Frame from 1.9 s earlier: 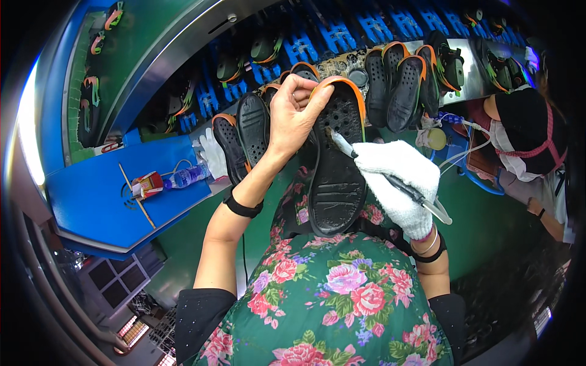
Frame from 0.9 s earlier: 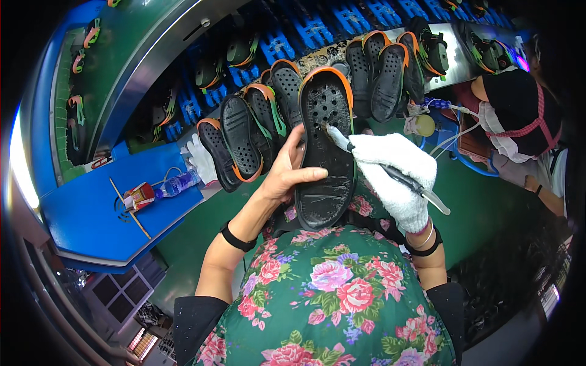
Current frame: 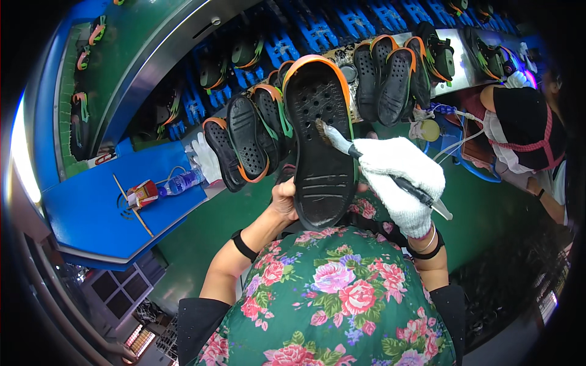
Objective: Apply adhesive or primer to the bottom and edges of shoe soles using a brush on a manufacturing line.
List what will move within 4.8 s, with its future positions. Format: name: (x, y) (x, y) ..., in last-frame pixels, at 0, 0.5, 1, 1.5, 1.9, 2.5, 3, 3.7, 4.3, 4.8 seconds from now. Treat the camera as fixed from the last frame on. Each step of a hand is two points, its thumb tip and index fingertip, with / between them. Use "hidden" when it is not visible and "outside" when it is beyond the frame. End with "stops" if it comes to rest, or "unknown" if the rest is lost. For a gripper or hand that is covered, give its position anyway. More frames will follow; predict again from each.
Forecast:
glue brush with feed tube: (380, 168) (360, 129) (347, 111) (323, 132) (336, 120) (339, 155) (337, 179) (333, 182) (385, 69) (382, 124)
black sole with orange and green trim: (321, 144) (310, 119) (308, 116) (296, 93) (278, 83) (262, 70) (282, 72) (325, 77) (321, 101) (228, 106)
left hand: (289, 189)/(338, 157) (254, 137)/(333, 120) (268, 129)/(333, 113) (259, 110)/(325, 98) (242, 105)/(311, 73) (227, 95)/(301, 57) (215, 91)/(305, 58) (235, 65)/(322, 72) (258, 99)/(335, 103) (186, 150)/(263, 96)
right hand: (369, 168)/(367, 160) (348, 129)/(336, 109) (335, 127)/(318, 100) (320, 134)/(309, 124) (328, 131)/(319, 118) (324, 160)/(317, 150) (326, 184)/(311, 171) (329, 189)/(313, 187) (364, 72)/(352, 61) (384, 136)/(383, 119)

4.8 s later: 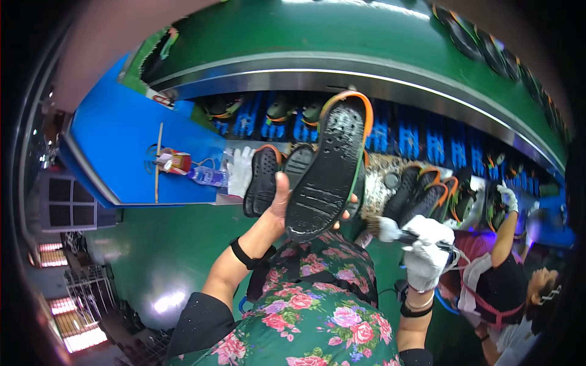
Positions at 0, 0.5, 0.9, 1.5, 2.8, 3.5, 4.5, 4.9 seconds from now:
glue brush with feed tube: (414, 238) (379, 218) (386, 217) (407, 235) (399, 227) (386, 220) (355, 230) (361, 231)
black sole with orange and green trim: (331, 167) (214, 65) (175, 38) hidden hidden hidden hidden hidden
black sole with orange and green trim: hidden hidden (452, 28) (457, 32) (339, 231) (354, 206) (346, 189) (342, 187)
left hand: (268, 169)/(344, 170) (156, 74)/(182, 63) (261, 47)/(234, 20) (462, 63)/(452, 27) (325, 184)/(353, 200) (315, 177)/(361, 181) (311, 181)/(345, 181) (301, 171)/(351, 182)
right hand: (411, 246)/(416, 235) (377, 219)/(376, 209) (383, 216)/(381, 208) (400, 233)/(402, 222) (386, 231)/(386, 218) (377, 209)/(378, 192) (350, 229)/(346, 214) (352, 233)/(351, 216)

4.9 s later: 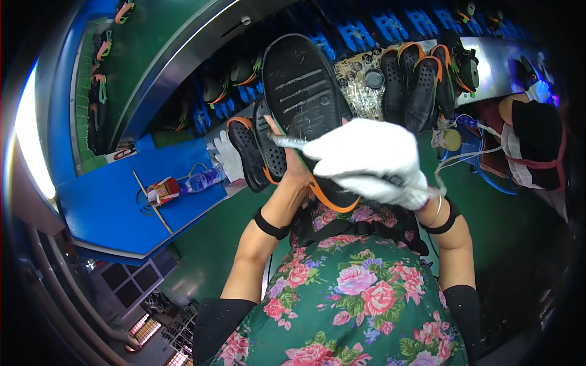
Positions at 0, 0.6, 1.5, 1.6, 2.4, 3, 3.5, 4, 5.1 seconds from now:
glue brush with feed tube: (343, 165) (346, 177) (353, 177) (351, 165) (363, 167) (367, 163) (359, 191) (368, 183) (398, 150)
black sole with orange and green trim: (309, 119) (295, 102) (272, 93) (264, 90) (263, 82) (284, 84) (305, 95) (344, 102) (337, 108)
left hand: (267, 126)/(323, 105) (238, 114)/(320, 94) (215, 118)/(302, 85) (210, 122)/(294, 81) (225, 110)/(293, 77) (212, 111)/(303, 67) (236, 92)/(322, 64) (293, 71)/(343, 86) (294, 111)/(348, 95)
right hand: (335, 171)/(318, 155) (333, 184)/(315, 174) (341, 181)/(331, 175) (347, 176)/(337, 164) (355, 175)/(345, 164) (354, 172)/(350, 165) (348, 197)/(336, 187) (353, 194)/(340, 191) (382, 152)/(379, 138)

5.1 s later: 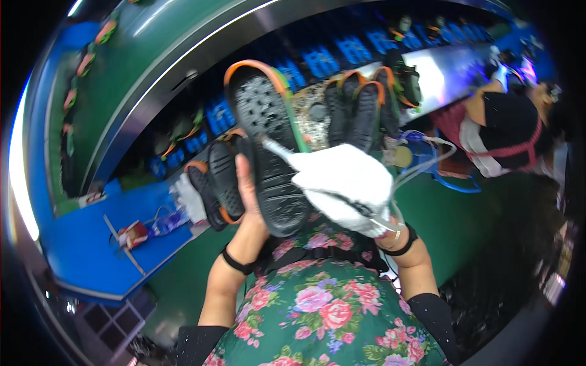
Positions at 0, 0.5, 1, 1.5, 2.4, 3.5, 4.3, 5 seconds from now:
glue brush with feed tube: (322, 185) (289, 182) (298, 162) (280, 203) (287, 219) (281, 199) (316, 142) (366, 154)
black sole with orange and green trim: (273, 151) (280, 154) (260, 148) (239, 137) (222, 132) (267, 119) (108, 159) hidden
left hand: (234, 159)/(282, 137) (249, 168)/(289, 150) (233, 153)/(276, 135) (212, 150)/(262, 119) (185, 156)/(245, 115) (216, 126)/(262, 114) (85, 199)/(113, 138) outside
right hand: (308, 188)/(300, 178) (284, 184)/(264, 175) (289, 175)/(276, 165) (279, 206)/(266, 201) (279, 223)/(263, 220) (281, 216)/(274, 209) (324, 151)/(317, 138) (362, 161)/(355, 150)

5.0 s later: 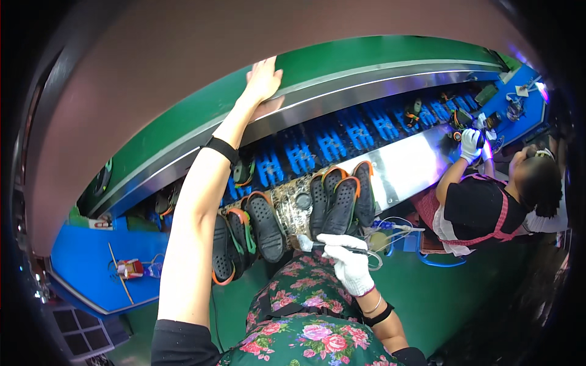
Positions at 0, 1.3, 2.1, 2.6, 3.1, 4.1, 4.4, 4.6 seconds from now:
glue brush with feed tube: (334, 245) (258, 250) (253, 263) (258, 266) (251, 275) (255, 283) (259, 286) (263, 279)
black sole with orange and green trim: hidden (244, 273) (241, 252) (243, 248) (246, 236) (216, 232) (211, 231) (205, 232)
left hand: (280, 69)/(273, 46) (228, 251)/(274, 254) (218, 247)/(261, 233) (215, 242)/(252, 229) (227, 238)/(255, 225) (185, 227)/(242, 215) (178, 229)/(234, 216) (174, 230)/(230, 217)
right hand: (330, 250)/(326, 241) (260, 253)/(255, 241) (244, 266)/(231, 257) (252, 275)/(240, 261) (248, 280)/(234, 270) (252, 289)/(239, 284) (256, 287)/(245, 283) (257, 285)/(252, 281)

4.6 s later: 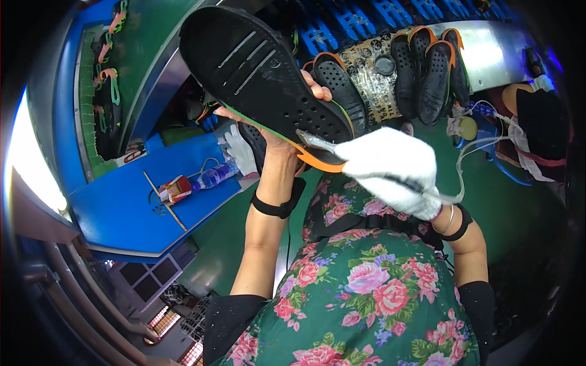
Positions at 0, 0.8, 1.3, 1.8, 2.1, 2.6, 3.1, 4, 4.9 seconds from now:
glue brush with feed tube: (366, 167) (362, 184) (380, 178) (370, 190) (375, 190) (407, 149) (410, 158) (380, 151) (362, 161)
black sole with orange and green trim: (267, 90) (277, 81) (300, 82) (341, 97) (348, 115) (343, 111) (347, 107) (346, 102) (308, 75)
left hand: (214, 121)/(300, 76) (221, 108)/(307, 70) (222, 98)/(315, 49) (281, 76)/(353, 83) (313, 74)/(362, 95) (339, 116)/(363, 112) (294, 129)/(341, 97) (307, 111)/(361, 101) (268, 84)/(345, 53)
right hand: (356, 179)/(350, 172) (352, 191)/(348, 188) (366, 185)/(364, 179) (361, 204)/(349, 196) (364, 198)/(350, 198) (392, 148)/(383, 137) (391, 155)/(387, 147) (374, 140)/(361, 132) (356, 169)/(342, 155)

